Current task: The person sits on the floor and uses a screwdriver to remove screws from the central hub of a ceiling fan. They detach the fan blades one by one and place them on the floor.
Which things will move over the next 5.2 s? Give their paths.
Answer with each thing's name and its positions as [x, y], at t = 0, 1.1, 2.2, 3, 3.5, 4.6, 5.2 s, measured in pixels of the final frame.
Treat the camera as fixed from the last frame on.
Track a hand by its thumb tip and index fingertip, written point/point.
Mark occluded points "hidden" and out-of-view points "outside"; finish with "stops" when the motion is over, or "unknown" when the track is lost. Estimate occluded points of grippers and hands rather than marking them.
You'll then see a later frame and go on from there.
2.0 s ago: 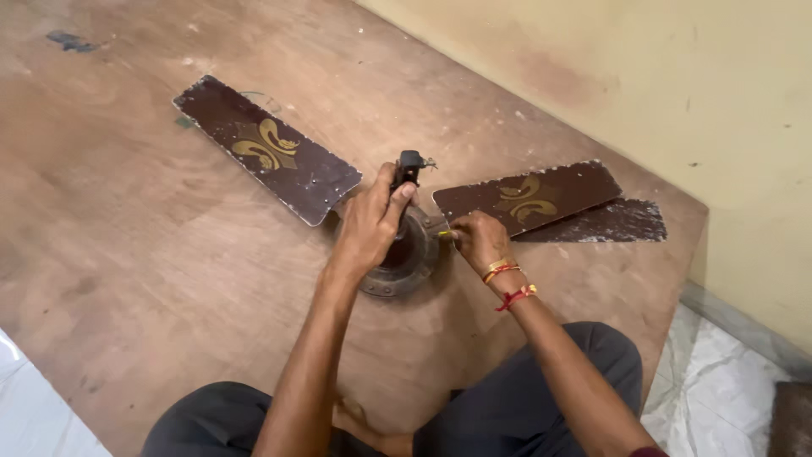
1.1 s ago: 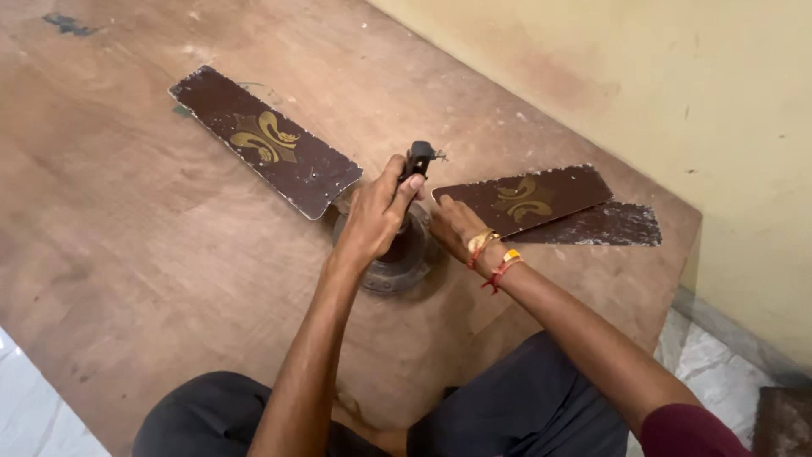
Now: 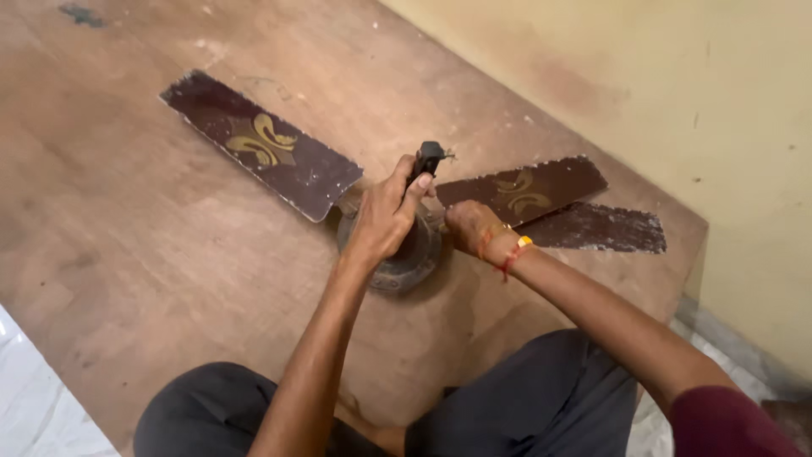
ceiling fan motor with downrod and blade: [392, 248] [386, 232] [384, 231] [389, 240] stops
left hand: [425, 175]/[422, 175] [428, 156]/[433, 194] [444, 162]/[440, 197] [423, 156]/[434, 196] [416, 157]/[432, 190] stops
right hand: [450, 237]/[454, 229] [433, 237]/[432, 234] [431, 239]/[429, 231] [437, 224]/[431, 220] [440, 237]/[436, 219] [446, 225]/[437, 221] [444, 225]/[440, 218]

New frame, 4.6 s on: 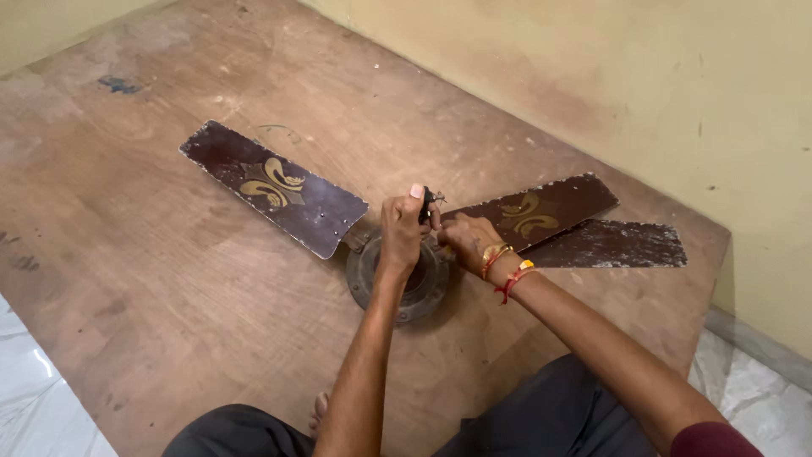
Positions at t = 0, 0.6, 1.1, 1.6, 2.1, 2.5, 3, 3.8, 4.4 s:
right hand: [454, 247]/[444, 243] [451, 247]/[446, 240] [451, 234]/[448, 230] [450, 234]/[453, 236] [449, 228]/[430, 215] [463, 244]/[459, 231] [437, 238]/[452, 243] [439, 243]/[444, 236] [439, 243]/[447, 236]

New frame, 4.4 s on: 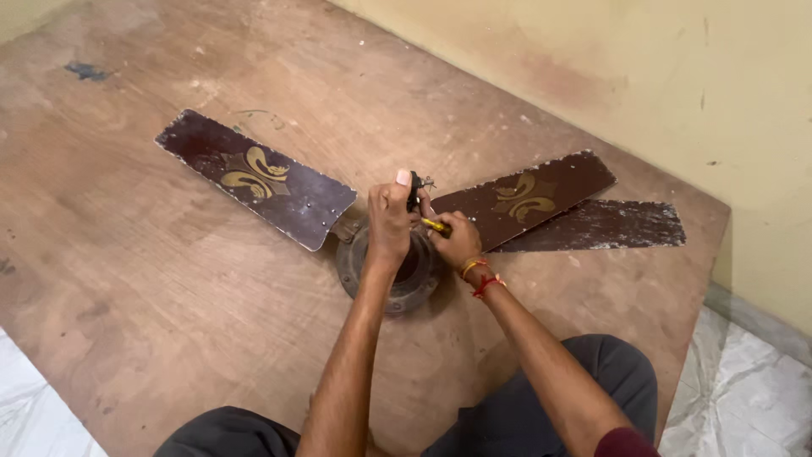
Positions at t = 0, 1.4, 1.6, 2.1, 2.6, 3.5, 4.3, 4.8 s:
right hand: [428, 231]/[437, 224] [423, 232]/[440, 227] [426, 235]/[436, 226] [426, 236]/[434, 226] [430, 247]/[441, 234] stops

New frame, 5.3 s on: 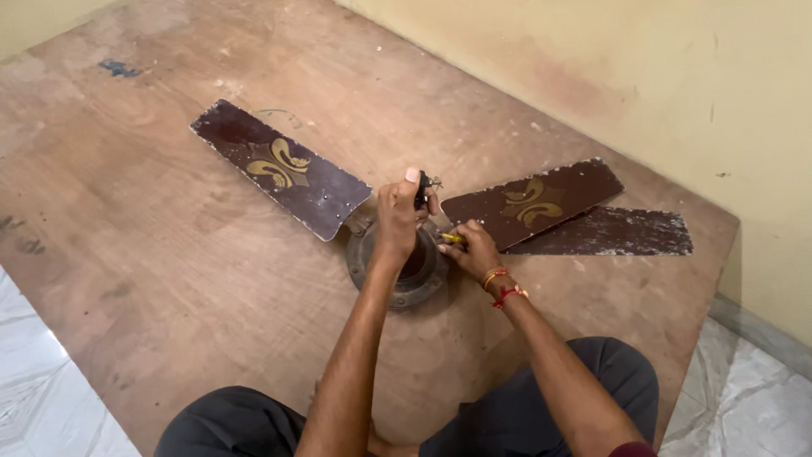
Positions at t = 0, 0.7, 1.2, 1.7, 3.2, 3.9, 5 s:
yellow and black screwdriver: [452, 239] [452, 241] [453, 240] [452, 239] [464, 243] [472, 259] [459, 233]
right hand: [441, 248]/[450, 238] [445, 249]/[445, 233] [444, 249]/[447, 237] [443, 251]/[445, 237] [451, 249]/[452, 241] [463, 254]/[467, 258] [447, 239]/[449, 231]

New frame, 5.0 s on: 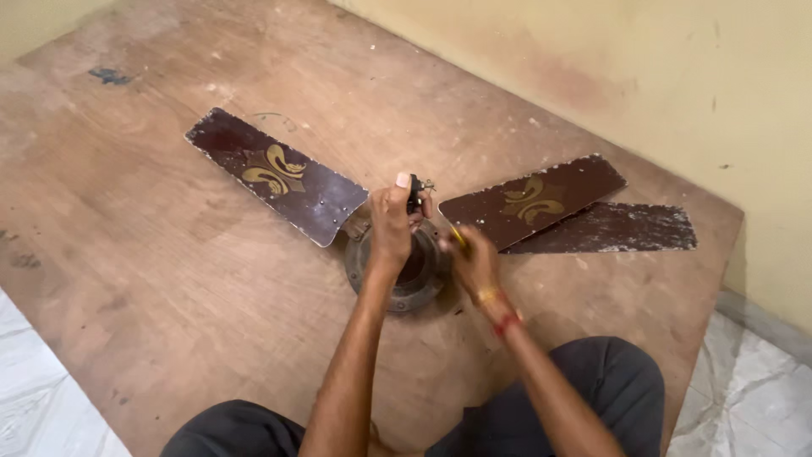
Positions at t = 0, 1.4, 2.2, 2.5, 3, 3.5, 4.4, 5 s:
yellow and black screwdriver: [458, 237] [543, 264] [466, 297] [479, 269] [464, 242] [458, 242] [458, 243] [461, 257]
brown fan blade with gold motif: [533, 201] [591, 238] [577, 238] stops
small metal screw: [459, 311] [459, 311] [457, 307] [458, 274] hidden hidden hidden hidden
right hand: [445, 243]/[448, 236] [520, 252]/[520, 271] [455, 308]/[463, 300] [458, 271]/[460, 271] [445, 244]/[445, 246] [442, 246]/[445, 241] [447, 240]/[456, 244] [445, 254]/[452, 250]

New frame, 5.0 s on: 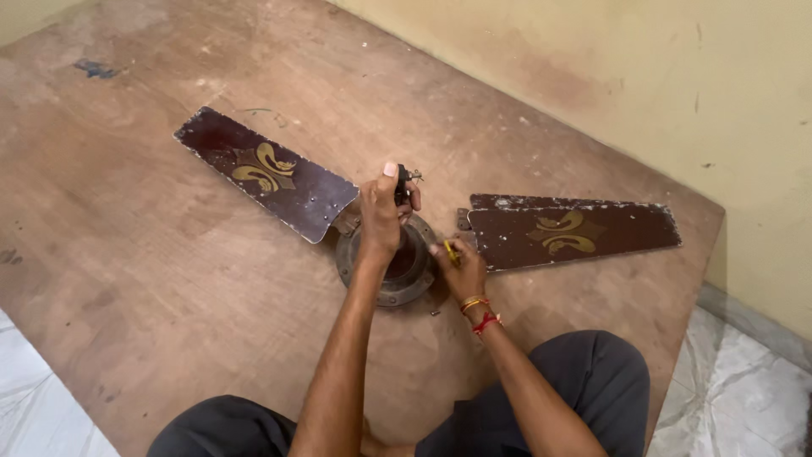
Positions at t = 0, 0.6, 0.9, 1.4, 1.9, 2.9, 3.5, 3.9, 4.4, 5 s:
yellow and black screwdriver: [450, 251] [461, 247] [454, 237] [441, 237] [449, 238] [438, 308] [462, 222] [442, 217] stops
small metal screw: [434, 312] [434, 312] [434, 312] [434, 312] [434, 312] hidden [440, 221] hidden hidden hidden
right hand: [434, 248]/[442, 244] [443, 246]/[446, 246] [438, 239]/[442, 231] [432, 243]/[436, 234] [426, 238]/[447, 243] [438, 310]/[435, 303] [440, 224]/[439, 218] [430, 225]/[431, 221] [427, 228]/[428, 222] [423, 230]/[431, 224]

